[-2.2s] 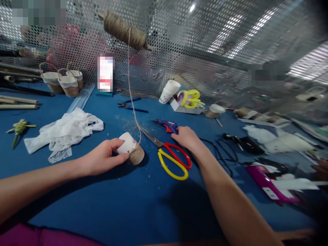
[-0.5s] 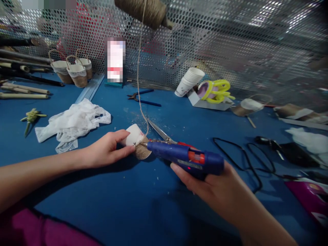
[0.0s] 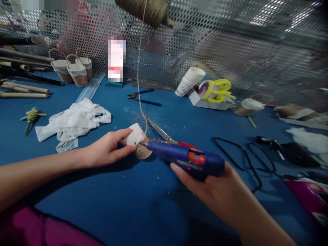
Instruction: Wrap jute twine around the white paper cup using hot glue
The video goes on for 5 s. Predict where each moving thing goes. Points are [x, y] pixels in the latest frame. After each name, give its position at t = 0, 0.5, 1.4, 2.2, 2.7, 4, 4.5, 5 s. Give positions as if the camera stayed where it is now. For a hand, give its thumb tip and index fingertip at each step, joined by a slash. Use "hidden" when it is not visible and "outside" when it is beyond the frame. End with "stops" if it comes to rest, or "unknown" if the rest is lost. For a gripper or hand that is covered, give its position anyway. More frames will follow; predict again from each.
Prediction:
blue hot glue gun: [189, 159] [189, 158] [192, 151] [188, 157] [191, 151] [190, 149] [190, 148] [190, 154]
right hand: [171, 167]/[173, 172] [172, 166]/[176, 173] [175, 160]/[189, 180] [173, 166]/[183, 181] [176, 159]/[191, 181] [177, 158]/[196, 179] [177, 158]/[197, 180] [175, 164]/[189, 186]

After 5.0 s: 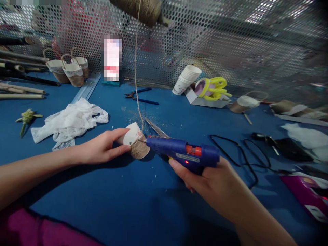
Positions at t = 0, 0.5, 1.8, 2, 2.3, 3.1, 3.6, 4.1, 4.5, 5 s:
blue hot glue gun: [186, 152] [183, 153] [180, 156] [180, 156] [186, 145] [207, 119] [182, 115] [180, 120] stops
right hand: [171, 161]/[185, 183] [170, 163]/[182, 181] [167, 167]/[175, 180] [168, 166]/[180, 182] [171, 155]/[191, 174] [187, 129]/[186, 135] [182, 117]/[182, 115] [146, 117]/[145, 126] [147, 123]/[149, 125] [152, 128]/[154, 131]

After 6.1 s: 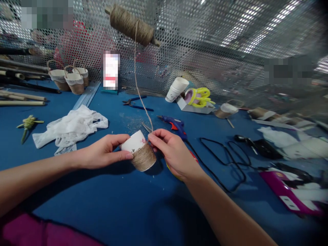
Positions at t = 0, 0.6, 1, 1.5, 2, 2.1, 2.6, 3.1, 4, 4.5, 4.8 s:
white paper cup partly wrapped in twine: [140, 151] [142, 151] [142, 149] [140, 149] [136, 150] [137, 152] [138, 150] [131, 150] [135, 144] stops
blue hot glue gun: [175, 124] [175, 124] [175, 124] [175, 124] [175, 124] [175, 124] [175, 124] [175, 124] [175, 124] [179, 116] [172, 131]
left hand: [134, 156]/[138, 152] [134, 157]/[138, 153] [134, 158]/[139, 153] [132, 163]/[136, 151] [134, 142]/[129, 152] [134, 143]/[128, 153] [135, 147]/[133, 153] [135, 154]/[134, 154] [133, 149]/[136, 149] stops
right hand: [147, 134]/[149, 139] [146, 135]/[148, 142] [145, 135]/[145, 141] [150, 135]/[149, 137] [144, 140]/[145, 144] [144, 139]/[145, 144] [145, 139]/[145, 142] [136, 144]/[137, 147] [177, 122]/[180, 121] [180, 126]/[182, 121] [170, 146]/[168, 147]

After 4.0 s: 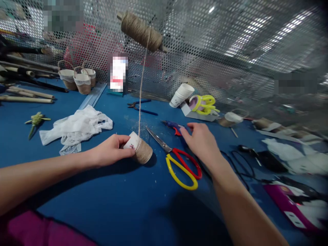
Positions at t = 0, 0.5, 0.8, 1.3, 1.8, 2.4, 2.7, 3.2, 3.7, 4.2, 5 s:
blue hot glue gun: [175, 127] [185, 124] [187, 142] [186, 158] [181, 161] [181, 162] [182, 160] [183, 161] [184, 158] [183, 157] [181, 162]
right hand: [180, 128]/[183, 127] [183, 132]/[185, 128] [174, 152]/[171, 153] [169, 164]/[180, 183] [168, 167]/[179, 185] [168, 170]/[176, 184] [169, 168]/[180, 188] [170, 169]/[183, 188] [171, 168]/[182, 187] [170, 165]/[176, 179] [169, 172]/[174, 183]

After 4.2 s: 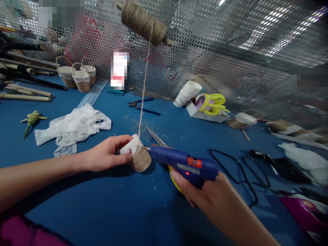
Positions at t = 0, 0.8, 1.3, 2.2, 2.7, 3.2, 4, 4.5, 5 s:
blue hot glue gun: [187, 164] [184, 170] [186, 169] [187, 157] [186, 157] [188, 157] [183, 167] [177, 174] [187, 161]
right hand: [172, 172]/[177, 188] [169, 180]/[175, 193] [171, 177]/[179, 195] [174, 168]/[194, 195] [173, 167]/[194, 194] [173, 168]/[193, 195] [171, 179]/[184, 205] [165, 185]/[169, 194] [174, 171]/[190, 194]

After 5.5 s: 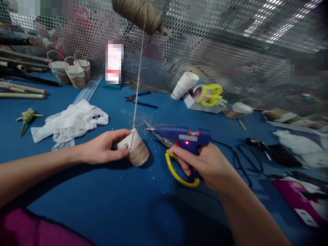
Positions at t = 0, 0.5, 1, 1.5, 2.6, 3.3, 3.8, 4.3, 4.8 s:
blue hot glue gun: [184, 136] [184, 122] [181, 126] stops
jute twine strand: [139, 74] [139, 74] [138, 71] [156, 71] [151, 72] [149, 69] [145, 69] stops
left hand: [131, 151]/[138, 141] [131, 151]/[134, 150] [131, 152]/[131, 153] [133, 150]/[134, 155] [131, 155]/[135, 160] [132, 155]/[135, 157] [124, 125]/[125, 132] [124, 124]/[117, 128] [132, 139]/[134, 126]
right hand: [170, 146]/[176, 158] [180, 122]/[179, 124] [136, 116]/[137, 122] [154, 127]/[156, 129] [148, 131]/[149, 135] [147, 129]/[147, 136] [139, 137]/[141, 142] [141, 137]/[141, 140] [138, 138]/[139, 141]

